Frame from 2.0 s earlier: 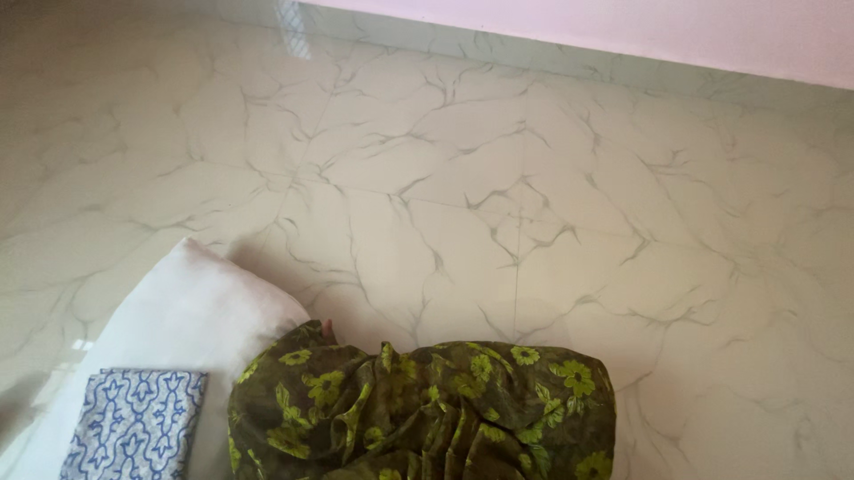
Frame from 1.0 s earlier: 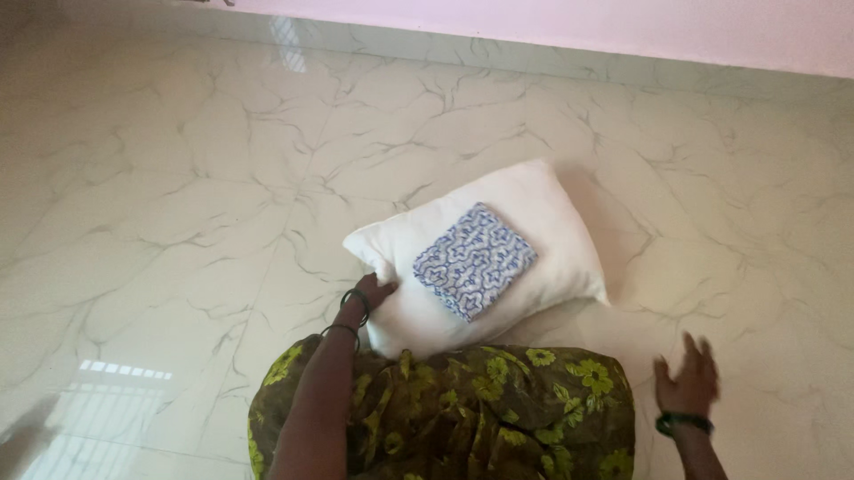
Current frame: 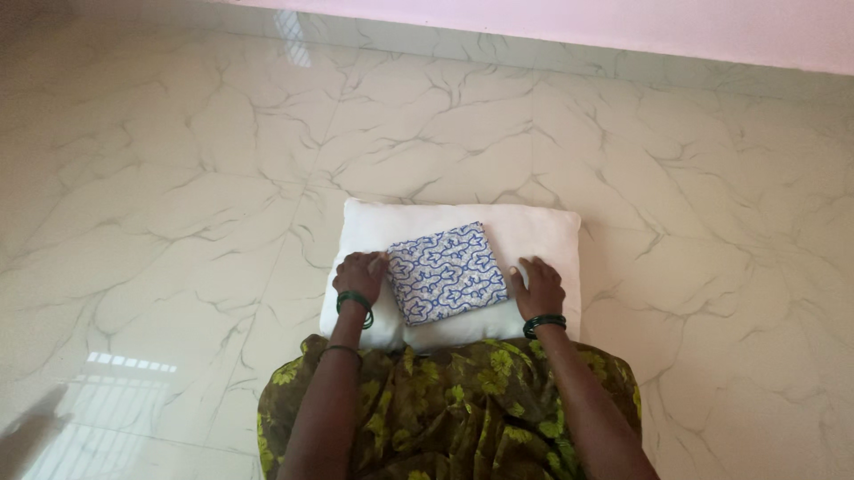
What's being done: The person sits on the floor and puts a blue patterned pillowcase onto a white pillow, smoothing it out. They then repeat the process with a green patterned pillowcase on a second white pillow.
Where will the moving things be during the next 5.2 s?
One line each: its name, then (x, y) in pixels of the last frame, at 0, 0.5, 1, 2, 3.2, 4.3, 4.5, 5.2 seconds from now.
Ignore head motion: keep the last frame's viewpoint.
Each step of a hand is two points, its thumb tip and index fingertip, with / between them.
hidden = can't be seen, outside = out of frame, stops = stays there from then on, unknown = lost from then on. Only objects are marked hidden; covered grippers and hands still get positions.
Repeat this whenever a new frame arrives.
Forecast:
blue patterned pillowcase: (447, 273) (446, 269) (447, 280) (454, 282) (511, 336) (457, 257) stops
left hand: (383, 259)/(375, 255) (399, 268)/(394, 265) (398, 282)/(407, 279) (425, 286)/(423, 263) (356, 288)/(363, 261) (372, 282)/(354, 263) (370, 280)/(357, 265) (373, 290)/(359, 306)
right hand: (512, 274)/(523, 260) (498, 278)/(503, 268) (487, 289)/(493, 286) (465, 296)/(465, 293) (682, 299)/(667, 299) (553, 283)/(564, 278) (553, 287)/(563, 277) (552, 283)/(566, 285)

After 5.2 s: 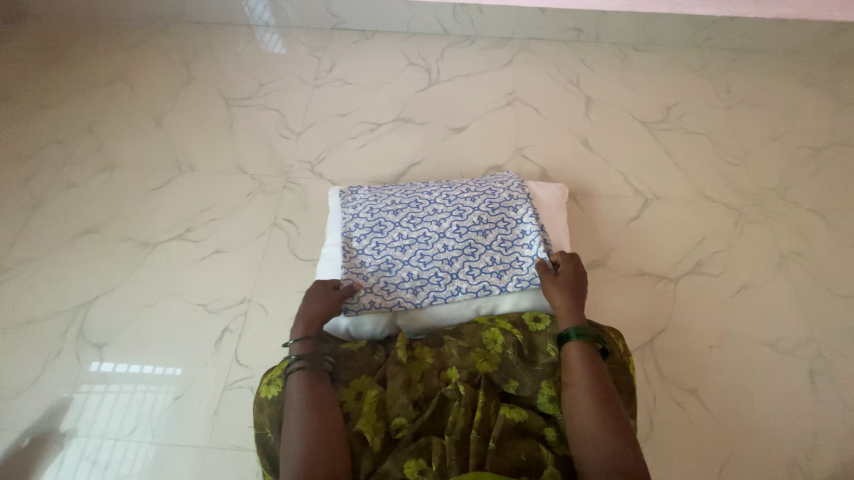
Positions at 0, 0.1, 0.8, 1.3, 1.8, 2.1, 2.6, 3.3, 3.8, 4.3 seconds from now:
blue patterned pillowcase: (443, 245) (439, 244) (436, 247) (436, 250) (438, 250) (437, 252) (436, 248) (431, 242) stops
left hand: (358, 285)/(345, 303) (350, 279)/(340, 296) (342, 276)/(331, 286) (344, 289)/(333, 293) (351, 293)/(332, 298) (351, 300)/(334, 313) (337, 284)/(339, 290) (297, 259)/(317, 254) (338, 276)/(325, 276) (341, 279)/(325, 280)
right hand: (536, 262)/(550, 263) (537, 257)/(550, 256) (533, 260)/(537, 274) (535, 266)/(539, 280) (540, 263)/(546, 256) (543, 264)/(549, 273) (542, 265)/(551, 238) (575, 249)/(568, 227) (532, 249)/(541, 239) (521, 259)/(534, 249)

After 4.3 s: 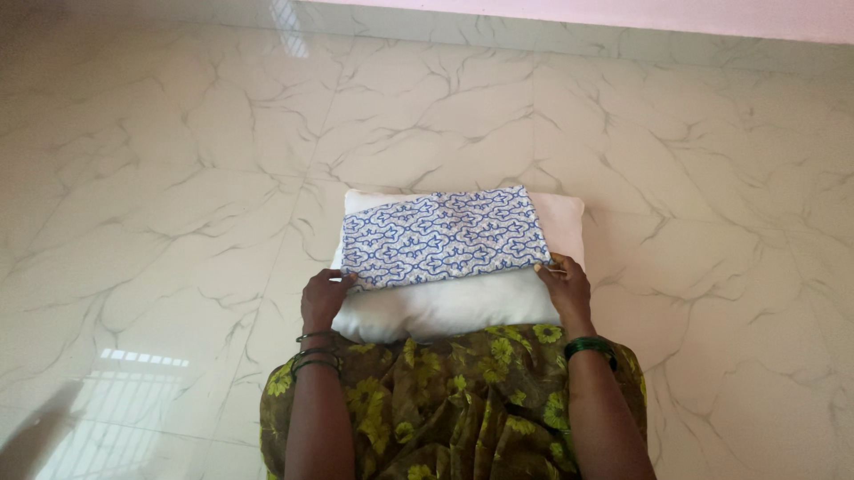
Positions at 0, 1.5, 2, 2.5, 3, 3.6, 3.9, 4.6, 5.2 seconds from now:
blue patterned pillowcase: (444, 239) (442, 236) (440, 247) (410, 262) (403, 289) (393, 313) (391, 243) (428, 279) (386, 286)
left hand: (355, 276)/(340, 276) (395, 272)/(374, 245) (416, 272)/(400, 253) (424, 284)/(417, 253) (432, 326)/(429, 300) (417, 327)/(424, 323) (240, 245)/(255, 239) (225, 319)/(238, 310) (152, 350)/(163, 324)
right hand: (536, 266)/(549, 257) (495, 282)/(508, 253) (506, 275)/(516, 243) (426, 353)/(420, 322) (460, 310)/(474, 267) (435, 339)/(436, 320) (529, 221)/(527, 214) (587, 268)/(590, 267) (574, 273)/(578, 272)

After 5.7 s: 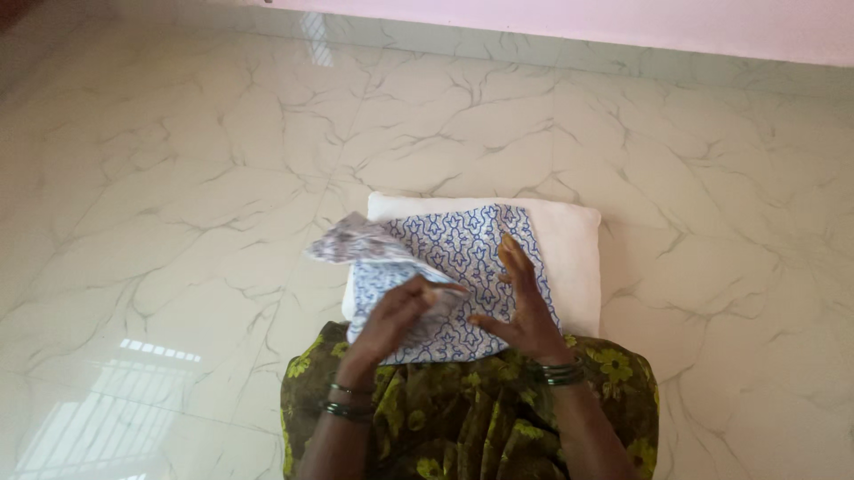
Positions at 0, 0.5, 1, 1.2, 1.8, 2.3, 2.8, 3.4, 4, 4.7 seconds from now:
white pillow: (476, 267) (476, 267) (476, 267) (476, 267) (483, 262) (524, 258) (551, 261) (582, 261) (586, 287) (580, 291)
blue patterned pillowcase: (440, 277) (457, 276) (418, 289) (333, 257) (332, 241) (352, 247) stops
left hand: (422, 291)/(431, 305) (457, 333)/(458, 298) (238, 244)/(237, 234) (187, 183)/(189, 173) (410, 268)/(391, 239) (394, 269)/(376, 255) (452, 301)/(432, 312) (478, 315)/(492, 293) (445, 279)/(446, 265) (406, 272)/(397, 260)
right hand: (478, 313)/(500, 256) (530, 297)/(522, 285) (620, 258)/(612, 256) (536, 225)/(528, 230) (441, 325)/(420, 276) (505, 315)/(497, 266) (503, 280)/(519, 250) (496, 223)/(520, 191) (477, 291)/(476, 232) (490, 278)/(487, 257)

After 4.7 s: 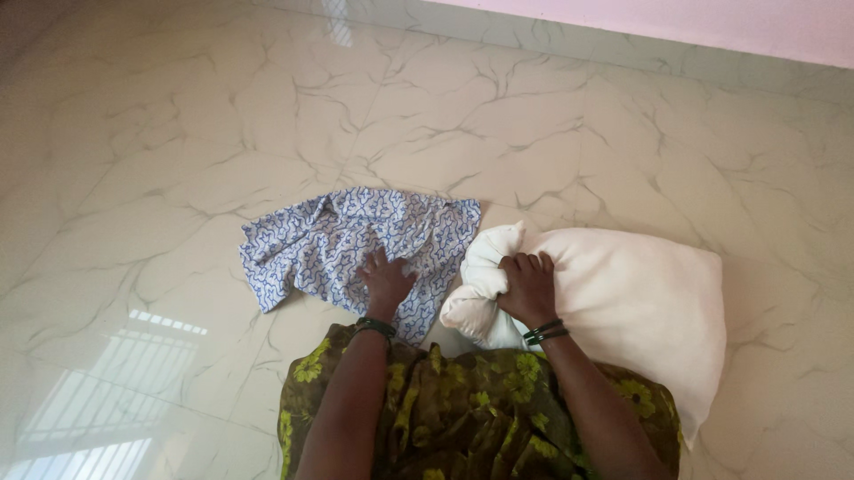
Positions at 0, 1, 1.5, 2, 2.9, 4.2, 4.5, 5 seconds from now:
white pillow: (600, 313) (555, 275) (564, 273) (563, 278) (561, 263) (565, 268) (568, 273) (569, 279)
blue patterned pillowcase: (363, 253) (351, 249) (372, 264) (386, 267) (393, 247) (395, 251) (406, 260) (418, 281)
left hand: (416, 276)/(407, 263) (404, 268)/(411, 229) (443, 313)/(467, 269) (464, 301)/(473, 267) (449, 307)/(422, 301) (424, 265)/(416, 267) (455, 286)/(447, 284) (508, 341)/(502, 334)
right hand: (504, 290)/(502, 269) (455, 294)/(445, 281) (472, 259)/(468, 245) (467, 279)/(480, 242) (501, 291)/(489, 271) (470, 309)/(455, 278) (478, 303)/(457, 285) (474, 307)/(469, 284)

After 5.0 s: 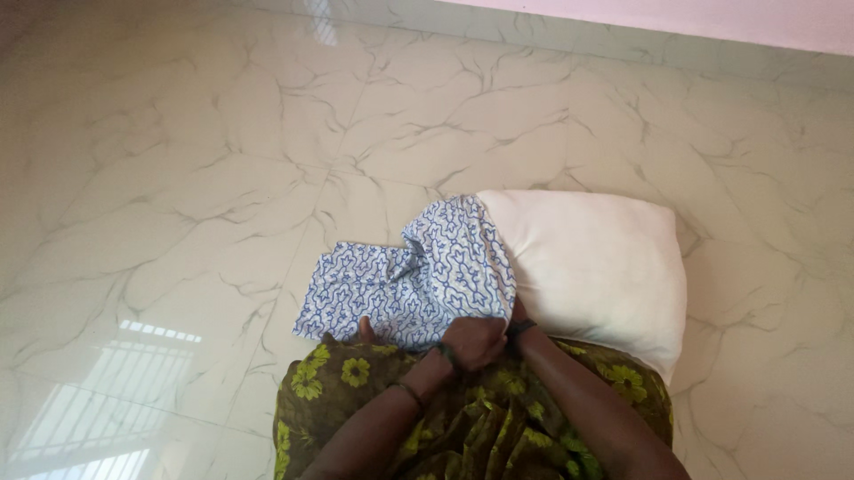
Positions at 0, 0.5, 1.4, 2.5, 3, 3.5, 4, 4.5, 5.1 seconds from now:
white pillow: (560, 272) (553, 267) (571, 285) (580, 301) (545, 260) (521, 239) (532, 242) (532, 302) (518, 302)
blue patterned pillowcase: (411, 280) (400, 271) (407, 270) (438, 290) (434, 238) (416, 218) (391, 220) (364, 245) (390, 309)
left hand: (503, 336)/(496, 329) (476, 307)/(456, 292) (471, 303)/(455, 305) (547, 332)/(543, 324) (484, 292)/(478, 261) (444, 293)/(410, 277) (448, 270)/(422, 254) (419, 263)/(420, 273) (541, 376)/(517, 369)
right hand: (468, 304)/(462, 281) (503, 248)/(506, 227) (514, 252)/(550, 240) (504, 315)/(509, 300) (493, 256)/(505, 224) (518, 301)/(514, 245) (540, 214)/(524, 173) (506, 306)/(487, 246) (493, 344)/(472, 323)

